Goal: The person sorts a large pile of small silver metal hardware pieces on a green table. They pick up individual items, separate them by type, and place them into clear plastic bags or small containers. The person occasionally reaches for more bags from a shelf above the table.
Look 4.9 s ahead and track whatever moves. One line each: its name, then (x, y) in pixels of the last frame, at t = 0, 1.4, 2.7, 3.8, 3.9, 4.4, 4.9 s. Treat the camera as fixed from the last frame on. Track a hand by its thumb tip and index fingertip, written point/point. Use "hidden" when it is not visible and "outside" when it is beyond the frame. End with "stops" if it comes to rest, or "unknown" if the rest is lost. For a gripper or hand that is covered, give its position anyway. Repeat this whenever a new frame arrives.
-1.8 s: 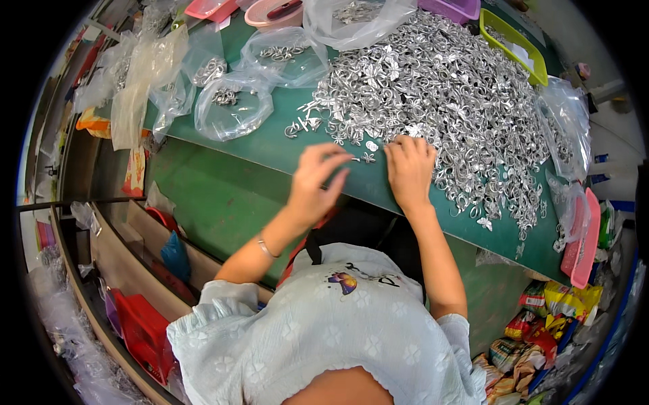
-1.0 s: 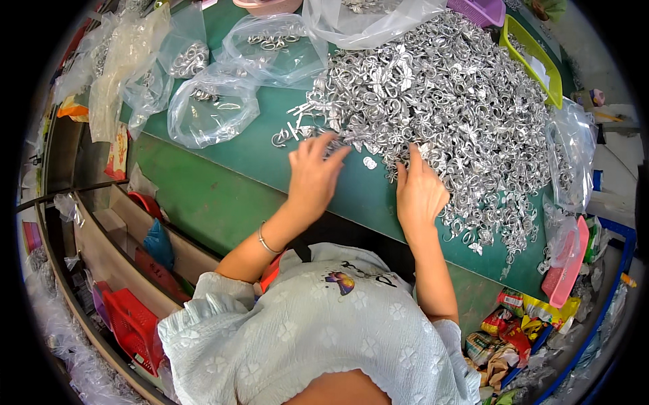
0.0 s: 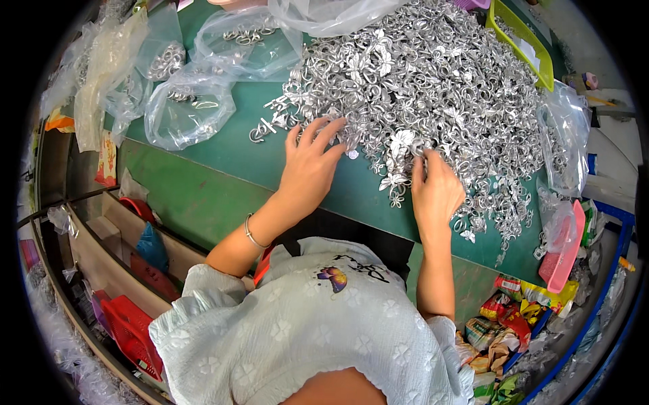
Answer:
bunch of silver butterfly-shaped metal pieces: hidden (354, 213) (343, 226) (381, 200) (378, 192) (381, 196) (377, 193)
left hand: (333, 158)/(344, 145) (354, 189)/(375, 198) (358, 202)/(371, 197) (389, 195)/(392, 190) (385, 191)/(389, 190) (394, 200)/(400, 181) (392, 204)/(397, 189)
right hand: (422, 161)/(429, 152) (395, 191)/(409, 178) (408, 188)/(417, 174) (395, 201)/(396, 182) (398, 199)/(397, 185) (409, 201)/(410, 199) (405, 204)/(404, 204)

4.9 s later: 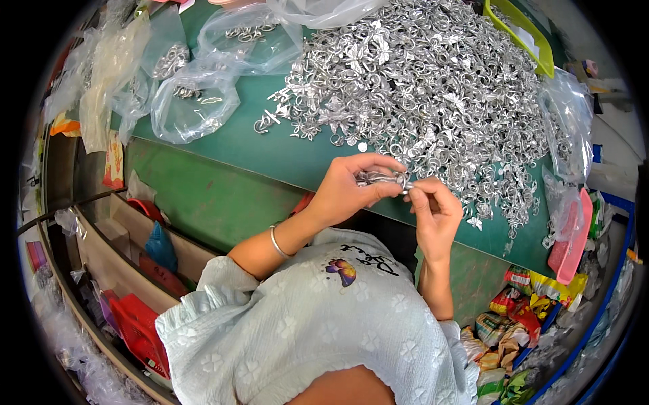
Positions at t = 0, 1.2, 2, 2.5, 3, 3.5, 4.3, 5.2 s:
bunch of silver butterfly-shaped metal pieces: (380, 179) (375, 182) (370, 184) (378, 196) (383, 193) (384, 206) (387, 204) (390, 186)
left hand: (396, 189)/(400, 174) (388, 179)/(390, 175) (390, 193)/(390, 169) (391, 206)/(397, 183) (398, 207)/(407, 183) (398, 210)/(404, 189) (394, 208)/(401, 187) (398, 189)/(408, 173)
right hand: (409, 190)/(408, 190) (396, 186)/(397, 192) (395, 189)/(390, 185) (411, 194)/(415, 192) (409, 198)/(416, 198) (406, 202)/(414, 201) (410, 200)/(412, 197) (425, 186)/(422, 187)

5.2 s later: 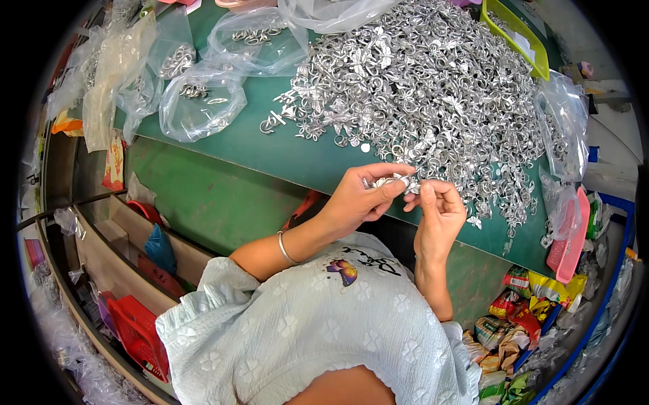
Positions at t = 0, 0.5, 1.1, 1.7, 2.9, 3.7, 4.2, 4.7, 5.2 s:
bunch of silver butterfly-shaped metal pieces: (392, 183) (353, 151) (365, 202) (355, 199) (324, 217) (320, 198) (318, 193) (327, 177) (320, 176)
left hand: (401, 186)/(410, 171) (367, 151)/(368, 129) (368, 174)/(391, 177) (348, 169)/(380, 163) (334, 187)/(349, 180) (318, 174)/(331, 160) (315, 169)/(327, 154) (314, 153)/(333, 140) (310, 154)/(324, 139)
right hand: (426, 183)/(423, 184) (431, 178)/(425, 178) (397, 164)/(404, 143) (432, 168)/(436, 153) (363, 181)/(363, 155) (342, 124)/(347, 111) (356, 129)/(358, 122) (354, 146)/(352, 138) (336, 144)/(343, 144)

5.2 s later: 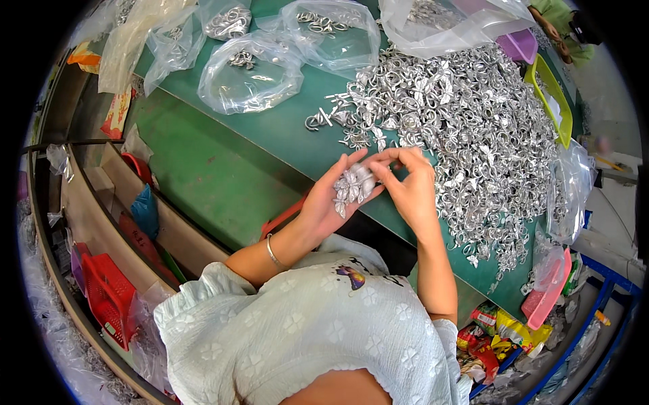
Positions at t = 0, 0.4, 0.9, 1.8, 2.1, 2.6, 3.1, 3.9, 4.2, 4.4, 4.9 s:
bunch of silver butterfly-shaped metal pieces: (353, 187) (346, 198) (339, 198) (340, 182) (344, 196) (343, 185) (342, 198) (348, 205) (356, 205) (352, 202) (361, 209)
left hand: (351, 163)/(365, 151) (350, 169)/(360, 155) (338, 167)/(355, 163) (332, 153)/(353, 146) (348, 169)/(358, 158) (341, 159)/(355, 146) (346, 174)/(360, 160) (357, 186)/(366, 167) (366, 189)/(372, 169) (363, 188)/(370, 168) (373, 198)/(386, 173)
right hand: (378, 161)/(384, 162) (391, 151)/(399, 149) (364, 138)/(363, 120) (362, 154)/(368, 147) (368, 106)/(371, 96) (373, 139)/(379, 127) (413, 164)/(422, 158) (458, 169)/(464, 155) (410, 147)/(420, 128) (409, 175)/(412, 161) (432, 131)/(441, 133)

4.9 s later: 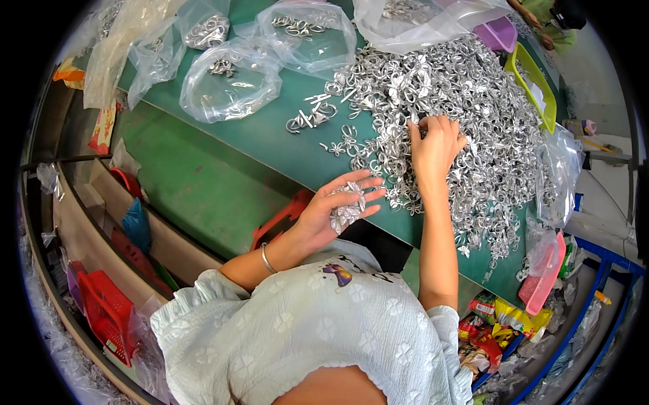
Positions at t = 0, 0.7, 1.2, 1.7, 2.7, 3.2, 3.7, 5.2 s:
bunch of silver butterfly-shaped metal pieces: (347, 208) (358, 197) (347, 212) (349, 218) (355, 210) (369, 225) (375, 225) (399, 243)
left hand: (357, 196)/(369, 170) (357, 182)/(374, 161) (362, 200)/(373, 187) (365, 203)/(374, 193) (360, 187)/(369, 178) (386, 207)/(393, 196) (394, 209)/(399, 196) (417, 227)/(422, 221)
right hand: (413, 125)/(423, 126) (403, 162)/(409, 149) (435, 185)/(436, 174) (413, 134)/(417, 135) (377, 181)/(381, 154) (420, 189)/(437, 168) (466, 211)/(470, 199) (460, 202)/(465, 192)

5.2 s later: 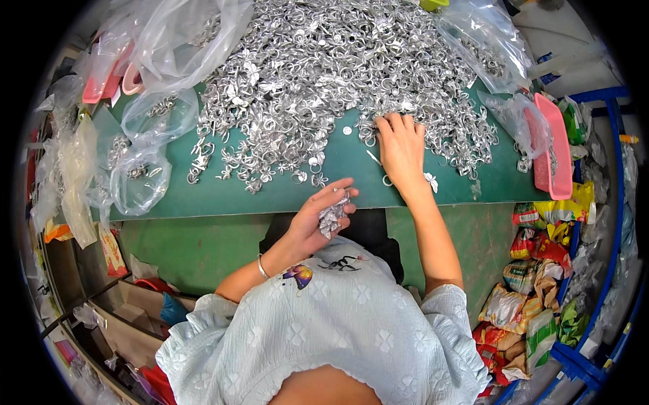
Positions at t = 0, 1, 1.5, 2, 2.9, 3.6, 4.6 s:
bunch of silver butterfly-shaped metal pieces: (334, 215) (338, 189) (335, 199) (338, 186) (352, 186) (357, 183) (342, 193)
left hand: (337, 189)/(349, 179) (333, 167)/(345, 154) (335, 172)/(347, 168) (337, 160)/(350, 145) (346, 161)/(366, 150) (351, 159)/(366, 148) (336, 164)/(345, 164)
right hand: (382, 135)/(380, 122) (372, 153)/(371, 151) (385, 130)/(396, 126) (379, 155)/(382, 150) (419, 143)/(432, 134) (395, 154)/(394, 145) (365, 169)/(364, 147)

